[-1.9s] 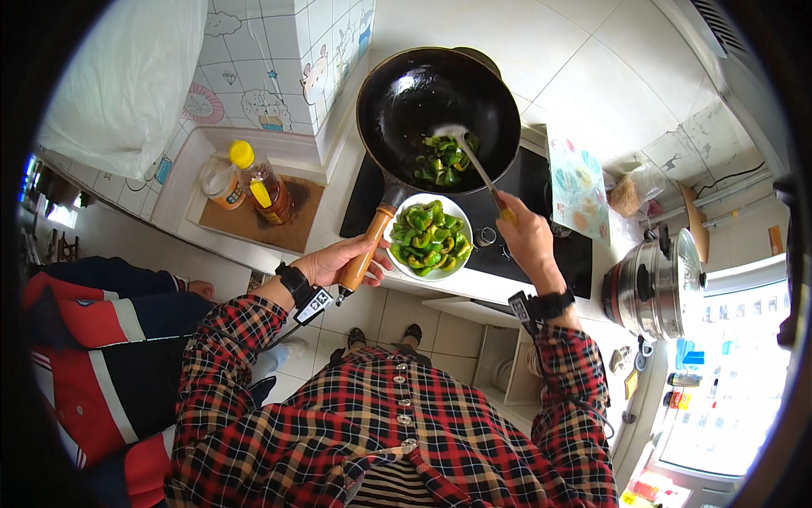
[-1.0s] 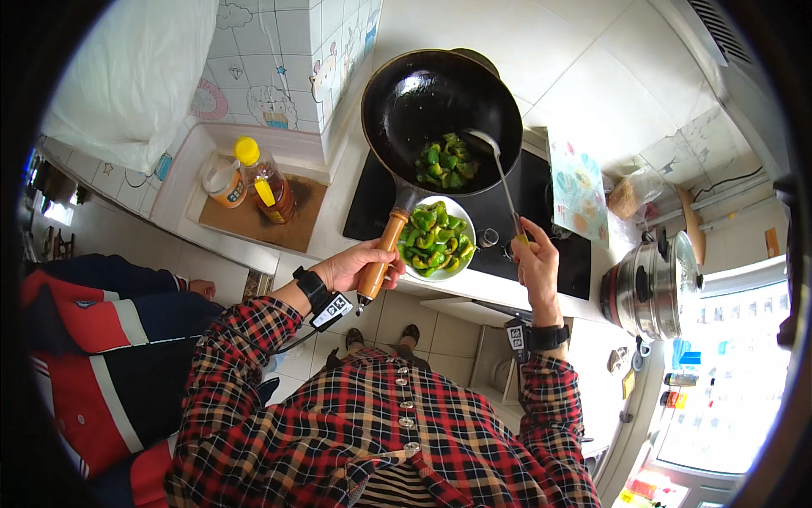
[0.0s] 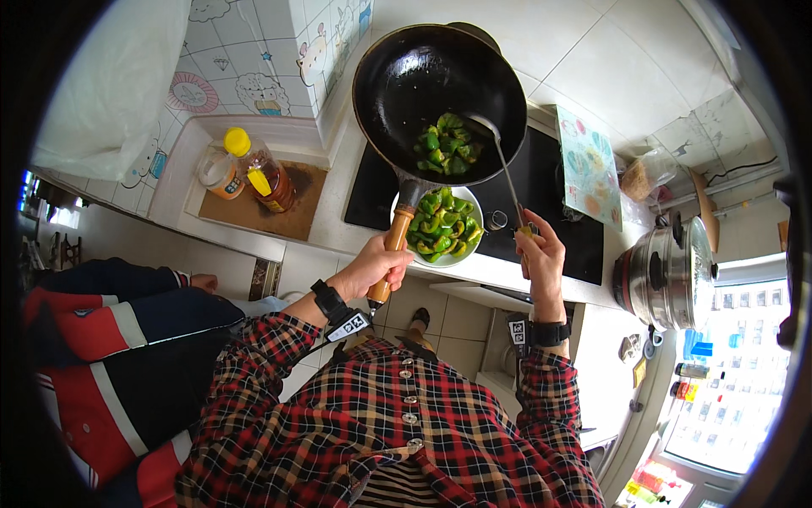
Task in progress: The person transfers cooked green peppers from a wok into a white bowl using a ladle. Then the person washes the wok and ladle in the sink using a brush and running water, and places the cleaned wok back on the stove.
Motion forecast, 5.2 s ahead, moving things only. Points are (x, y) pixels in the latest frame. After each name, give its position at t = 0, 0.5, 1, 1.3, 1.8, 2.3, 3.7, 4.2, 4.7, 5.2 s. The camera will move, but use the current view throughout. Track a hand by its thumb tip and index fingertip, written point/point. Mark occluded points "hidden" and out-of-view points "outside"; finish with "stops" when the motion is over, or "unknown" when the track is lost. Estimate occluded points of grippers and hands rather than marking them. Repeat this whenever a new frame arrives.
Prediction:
black wok with wooden handle: (438, 109) (438, 109) (431, 124) (432, 130) (444, 136) (448, 140) (466, 134) (466, 132) stops
steel ladle with yellow handle: (507, 175) (521, 164) (497, 165) (492, 185) (490, 217) (490, 230) (476, 222) (485, 249) (472, 219) (469, 240)
cooked green pepper pieces: (447, 145) (440, 147) (421, 160) (423, 168) (423, 183) (426, 192) (431, 191) (431, 206) (432, 205) (439, 222)
left hand: (414, 256)/(404, 251) (404, 279)/(394, 272) (379, 288)/(374, 272) (374, 289)/(371, 271) (368, 289)/(361, 272) (364, 283)/(353, 271) (361, 269)/(348, 257) (360, 263)/(347, 251) stops
right hand: (518, 235)/(525, 212) (532, 231)/(538, 206) (516, 239)/(521, 211) (512, 256)/(516, 228) (509, 276)/(514, 249) (510, 292)/(514, 266) (488, 293)/(498, 265) (496, 319)/(506, 293) (481, 293)/(491, 264) (487, 308)/(491, 280)

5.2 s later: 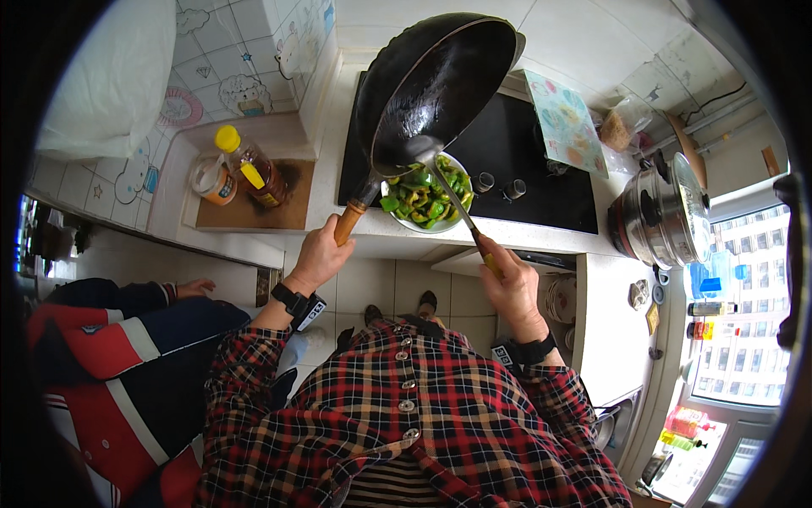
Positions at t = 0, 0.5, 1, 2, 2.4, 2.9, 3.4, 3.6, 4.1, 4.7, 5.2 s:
black wok with wooden handle: (434, 97) (435, 100) (439, 96) (437, 90) (433, 87) (427, 85) (429, 87) (427, 85) (428, 76) (430, 64) (425, 70)
steel ladle with yellow handle: (455, 201) (478, 200) (473, 219) (471, 204) (460, 190) (457, 191) (467, 203) (481, 227) (484, 177) (495, 199) (485, 199)
right hand: (485, 265)/(483, 235) (502, 266)/(504, 237) (495, 284)/(499, 255) (492, 269)/(496, 241) (486, 259)/(489, 230) (483, 263)/(484, 233) (487, 271)/(492, 242) (497, 288)/(503, 261) (495, 256)/(504, 224) (510, 266)/(516, 237) (504, 268)/(509, 239)

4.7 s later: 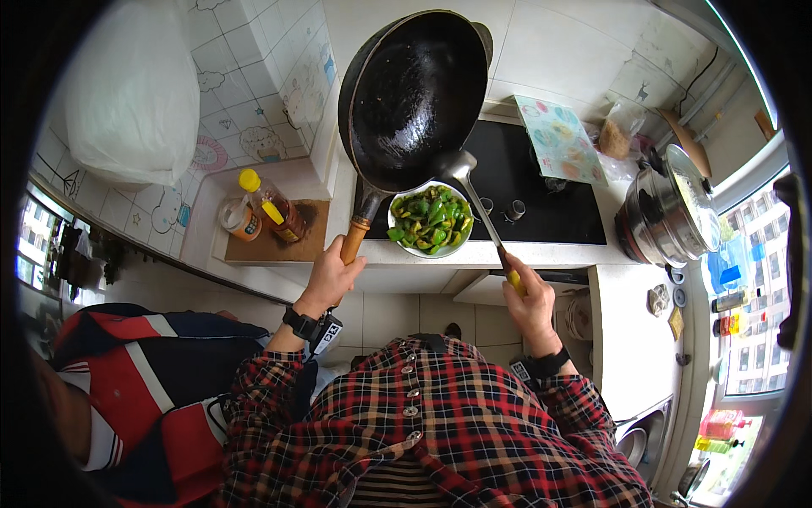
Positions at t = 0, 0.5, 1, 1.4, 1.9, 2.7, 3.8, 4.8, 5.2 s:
black wok with wooden handle: (414, 104) (410, 111) (407, 118) (392, 110) (392, 90) (393, 106) (399, 103) (404, 103) (404, 108)
steel ladle with yellow handle: (483, 217) (470, 218) (464, 246) (478, 237) (481, 177) (432, 109) (438, 106) stops
left hand: (365, 259)/(352, 255) (364, 262)/(351, 257) (364, 263)/(352, 256) (360, 253)/(352, 250) (385, 195)/(379, 198) (387, 172)/(382, 182) (368, 214)/(400, 223) (441, 199)/(408, 157) (492, 257)/(493, 227)
right hand: (506, 280)/(508, 250) (502, 282)/(502, 254) (495, 307)/(496, 282) (507, 311)/(509, 281) (547, 260)/(524, 237) (461, 148)/(462, 133) (526, 286)/(528, 274) (418, 141)/(403, 162) (452, 171)/(458, 178)

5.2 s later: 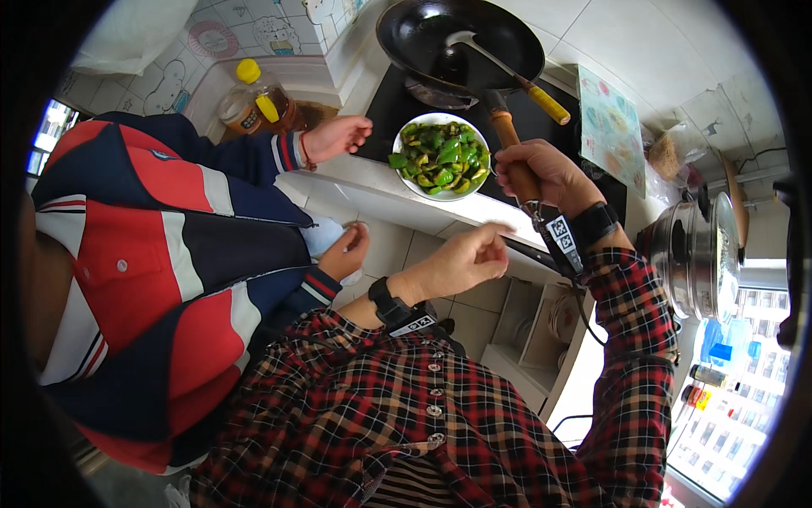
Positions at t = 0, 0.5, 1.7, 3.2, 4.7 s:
black wok with wooden handle: (462, 53) (489, 48) (623, 450) (614, 475) (620, 469)
large steel basin: hidden hidden (545, 472) (545, 472) outside
left hand: (504, 265)/(518, 230) (524, 278)/(527, 275) (551, 488)/(542, 488) (574, 496)/(574, 488) (584, 479)/(583, 472)
right hand: (494, 146)/(499, 156) (523, 187)/(529, 183) (538, 478)/(540, 474) (533, 499)/(536, 495) outside

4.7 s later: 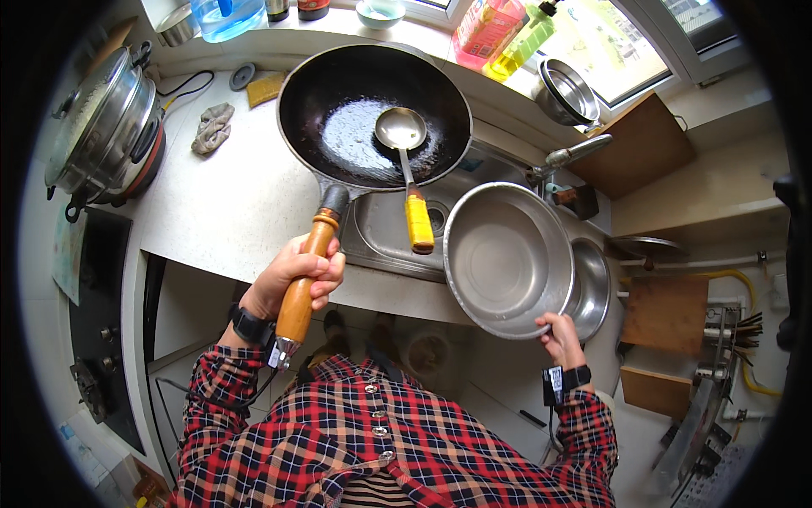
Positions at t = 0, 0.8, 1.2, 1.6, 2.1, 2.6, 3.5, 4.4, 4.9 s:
black wok with wooden handle: (373, 121) (412, 195) (410, 200) (412, 204) (412, 204) (414, 204) (417, 205) (428, 201) (426, 202)
large steel basin: (509, 260) (539, 319) (540, 301) (529, 280) (524, 260) (525, 251) (545, 252) (292, 176) (261, 150)
left hand: (328, 263)/(332, 250) (380, 309)/(380, 298) (395, 320)/(394, 310) (402, 323)/(400, 317) (404, 339)/(399, 332) (403, 348)/(400, 337) (405, 349)/(403, 335) (408, 349)/(415, 335) (384, 359)/(397, 350)
right hand: (541, 317)/(542, 316) (567, 384)/(573, 387) (577, 363)/(582, 365) (577, 331)/(581, 331) (580, 303)/(583, 300) (588, 282)/(588, 282) (606, 286)/(606, 288) (332, 220)/(329, 222) (261, 232)/(265, 235)

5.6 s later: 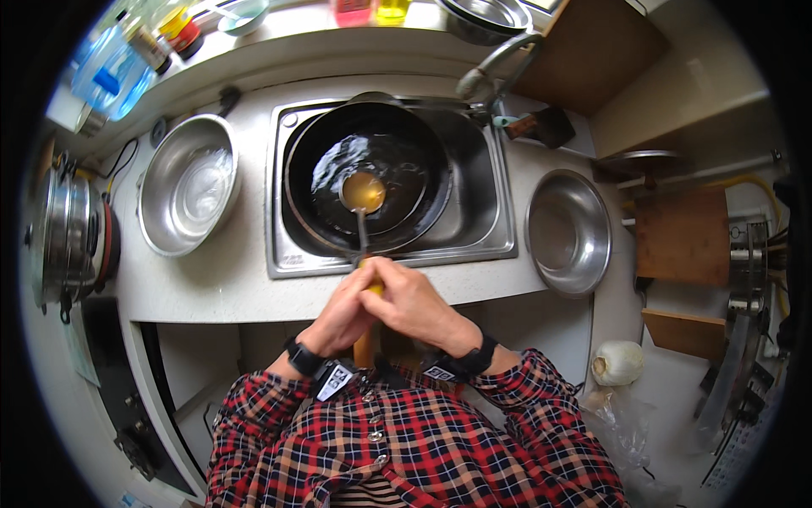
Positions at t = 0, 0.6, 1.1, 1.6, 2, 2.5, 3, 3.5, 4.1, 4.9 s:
steel ladle with yellow handle: (364, 234) (342, 221) (338, 220) (327, 203) (333, 192) (334, 190) (333, 196) (333, 202) (336, 196) (321, 200)
dish brush with pale blue handle: (510, 123) (511, 131) (508, 113) (389, 169) (370, 169) (381, 185) (389, 175) (377, 186) (394, 157) (380, 181)
left hand: (367, 264)/(388, 269) (329, 253)/(348, 256) (330, 251)/(346, 257) (315, 246)/(315, 249) (310, 230)/(304, 228) (310, 231)/(306, 230) (310, 232)/(309, 234) (316, 234)/(315, 244) (316, 232)/(312, 230) (285, 236)/(283, 217)
right hand: (372, 293)/(374, 268) (513, 138)/(513, 128) (510, 124)/(509, 122) (426, 170)/(430, 158) (392, 172)/(394, 162) (404, 179)/(404, 168) (408, 175)/(407, 167) (407, 191)/(405, 178) (405, 165)/(406, 163) (415, 189)/(411, 178)

